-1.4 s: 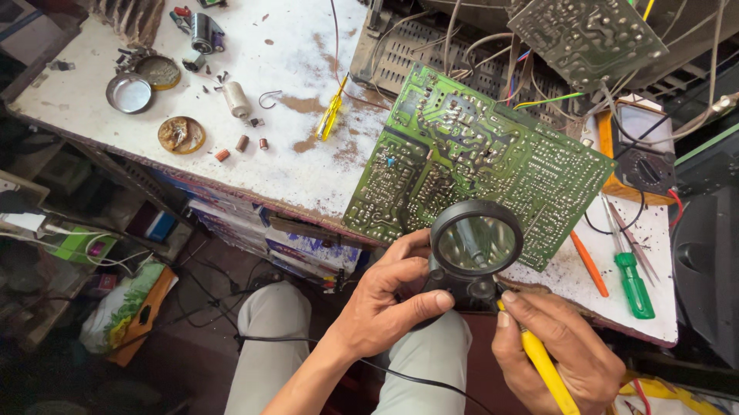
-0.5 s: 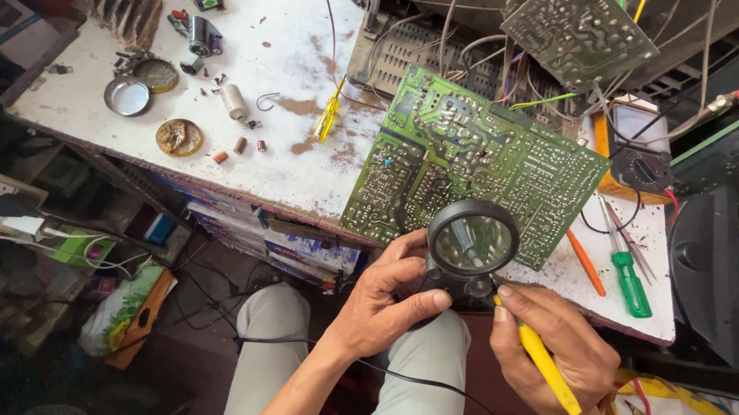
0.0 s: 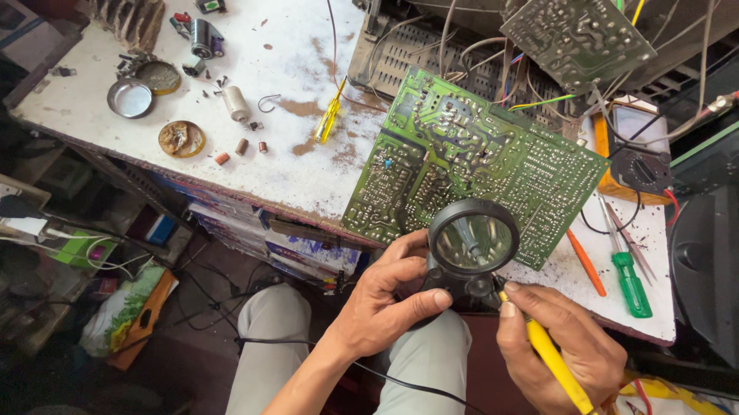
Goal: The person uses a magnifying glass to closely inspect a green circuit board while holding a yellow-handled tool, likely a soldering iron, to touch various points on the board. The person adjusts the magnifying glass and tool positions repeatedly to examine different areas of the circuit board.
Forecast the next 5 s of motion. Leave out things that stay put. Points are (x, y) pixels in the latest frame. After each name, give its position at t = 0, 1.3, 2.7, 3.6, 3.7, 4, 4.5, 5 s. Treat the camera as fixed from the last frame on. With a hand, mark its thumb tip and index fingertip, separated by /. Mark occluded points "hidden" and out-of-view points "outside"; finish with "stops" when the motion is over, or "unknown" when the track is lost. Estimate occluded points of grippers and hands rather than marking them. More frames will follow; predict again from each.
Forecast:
yellow-handled soldering iron: (532, 329) (527, 330) (526, 333) (533, 334) (534, 335) (539, 335) (547, 331) (608, 346)
right hand: (509, 303)/(519, 288) (504, 306)/(514, 288) (503, 304)/(514, 289) (510, 305)/(521, 292) (510, 303)/(520, 292) (516, 307)/(526, 294) (530, 304)/(534, 290) (633, 350)/(610, 346)

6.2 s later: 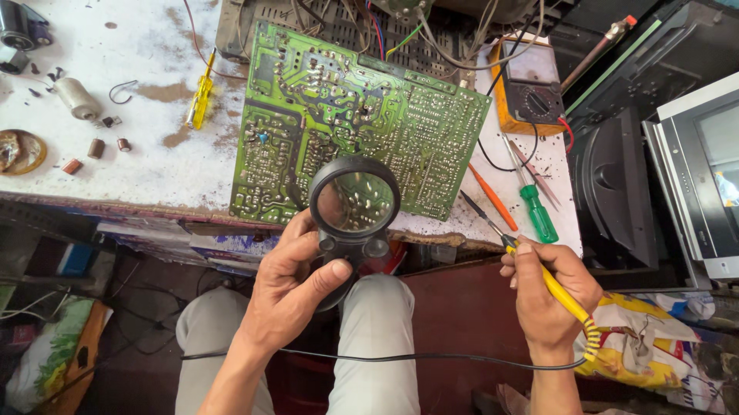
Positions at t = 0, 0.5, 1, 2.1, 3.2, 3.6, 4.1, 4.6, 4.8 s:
black magnifying glass: (353, 221) (355, 220) (366, 215) stops
yellow-handled soldering iron: (538, 273) (535, 262) (476, 288) (399, 283) (470, 263) (454, 268) (448, 266) (450, 260) (442, 259)
right hand: (526, 246)/(520, 246) (523, 234)/(518, 237) (500, 270)/(496, 246) (391, 279)/(387, 265) (477, 250)/(473, 253) (457, 253)/(456, 253) (453, 253)/(449, 257) (456, 247)/(449, 250) (444, 251)/(443, 247)

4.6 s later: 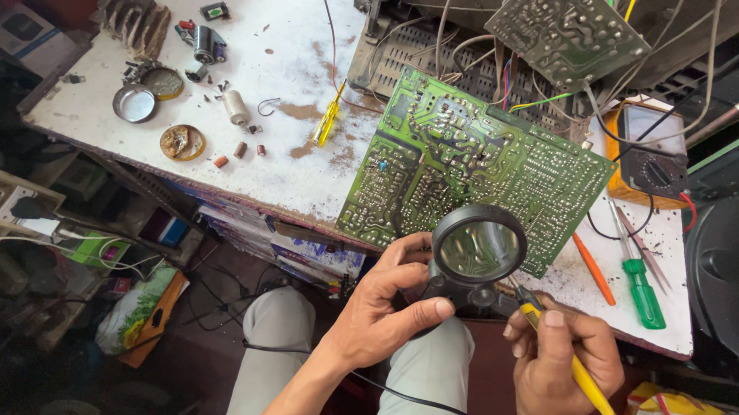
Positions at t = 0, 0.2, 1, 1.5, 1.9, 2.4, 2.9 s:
yellow-handled soldering iron: (542, 327) (533, 324) (517, 330) (521, 328) (519, 329) stops
right hand: (550, 315)/(541, 316) (538, 317)/(536, 312) (510, 314)/(523, 304) (513, 314)/(524, 304) (510, 312)/(523, 304) (505, 313)/(519, 303) (502, 314)/(518, 303)

